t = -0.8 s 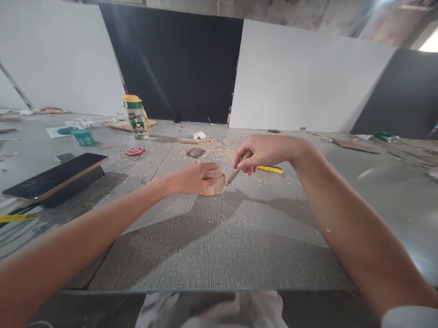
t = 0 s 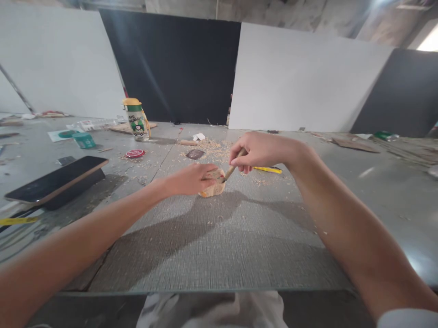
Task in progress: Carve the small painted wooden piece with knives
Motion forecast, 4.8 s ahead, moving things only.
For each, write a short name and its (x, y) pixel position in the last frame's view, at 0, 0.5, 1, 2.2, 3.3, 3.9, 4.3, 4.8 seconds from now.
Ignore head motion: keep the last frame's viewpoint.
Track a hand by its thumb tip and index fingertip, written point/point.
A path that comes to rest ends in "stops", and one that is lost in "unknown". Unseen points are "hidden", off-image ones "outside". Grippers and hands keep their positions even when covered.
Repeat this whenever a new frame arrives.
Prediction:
small painted wooden piece: (212, 184) (215, 184) (214, 184) (216, 184) (219, 185) (213, 180) (204, 157) (205, 166)
wooden-handled carving knife: (233, 167) (240, 161) (238, 163) (235, 163) (228, 168) (240, 171) (243, 178) (230, 153)
left hand: (216, 181)/(221, 173) (215, 182)/(218, 178) (214, 182)/(220, 174) (217, 182)/(224, 177) (217, 183)/(228, 174) (212, 183)/(214, 163) (208, 160)/(210, 153) (209, 166)/(212, 155)
right hand: (239, 168)/(235, 171) (241, 163)/(243, 162) (240, 165)/(238, 166) (237, 164)/(237, 159) (240, 174)/(228, 170) (243, 172)/(240, 173) (243, 183)/(243, 180) (224, 153)/(227, 161)

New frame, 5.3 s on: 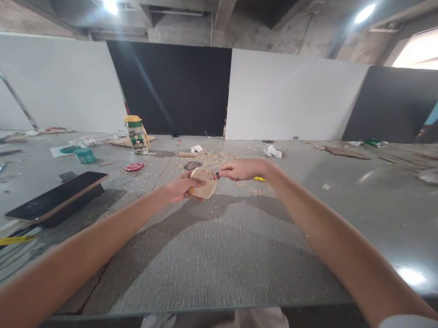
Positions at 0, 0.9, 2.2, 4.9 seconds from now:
right hand: (219, 176)/(225, 182) (229, 181)/(222, 180) (221, 171)/(224, 167) (224, 139)/(235, 155)

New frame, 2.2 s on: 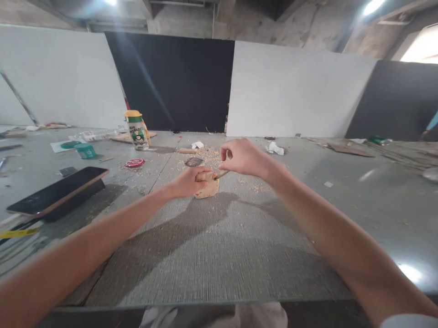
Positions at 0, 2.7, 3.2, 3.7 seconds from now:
right hand: (223, 168)/(226, 164) (226, 135)/(237, 151) (221, 138)/(233, 156) (223, 140)/(233, 158)

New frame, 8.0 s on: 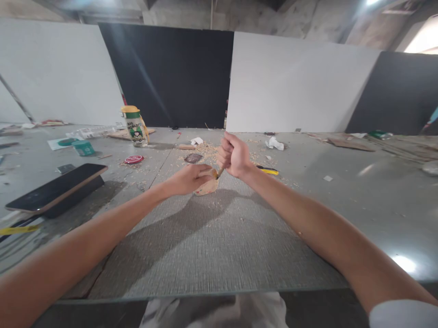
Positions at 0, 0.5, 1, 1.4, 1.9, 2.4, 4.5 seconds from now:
wooden-handled carving knife: (222, 169) (220, 177) (220, 175) (218, 175) (218, 177) (222, 170) (217, 176)
right hand: (224, 131)/(234, 149) (214, 150)/(224, 164) (219, 141)/(228, 157) (217, 142)/(227, 157) (215, 142)/(225, 158) (218, 137)/(228, 155) (216, 138)/(225, 158)

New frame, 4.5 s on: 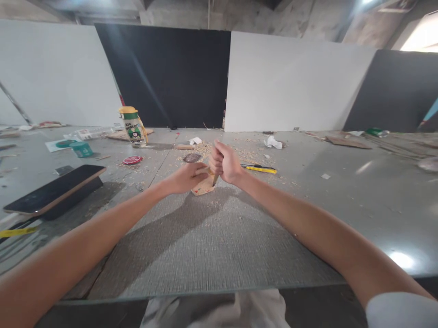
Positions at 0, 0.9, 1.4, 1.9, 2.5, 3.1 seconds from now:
right hand: (214, 138)/(224, 158) (211, 149)/(220, 166) (212, 142)/(224, 159) (212, 143)/(222, 161) (212, 142)/(220, 160) (206, 145)/(214, 163)

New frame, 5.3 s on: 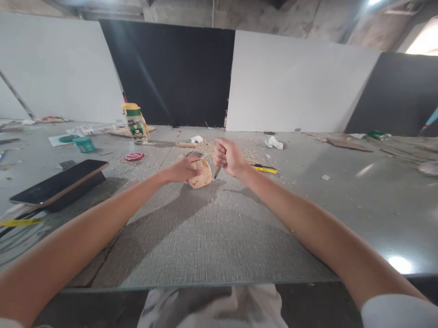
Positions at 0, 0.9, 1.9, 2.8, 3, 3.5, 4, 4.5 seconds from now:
yellow utility knife: (264, 169) (264, 169) (241, 177) (240, 179) (248, 166) (242, 178) stops
right hand: (214, 139)/(225, 152) (240, 156)/(241, 153) (233, 181)/(237, 182) (233, 182)/(240, 183) (243, 168)/(250, 171) (233, 181)/(240, 183) (233, 186)/(239, 186) (233, 185)/(239, 186)

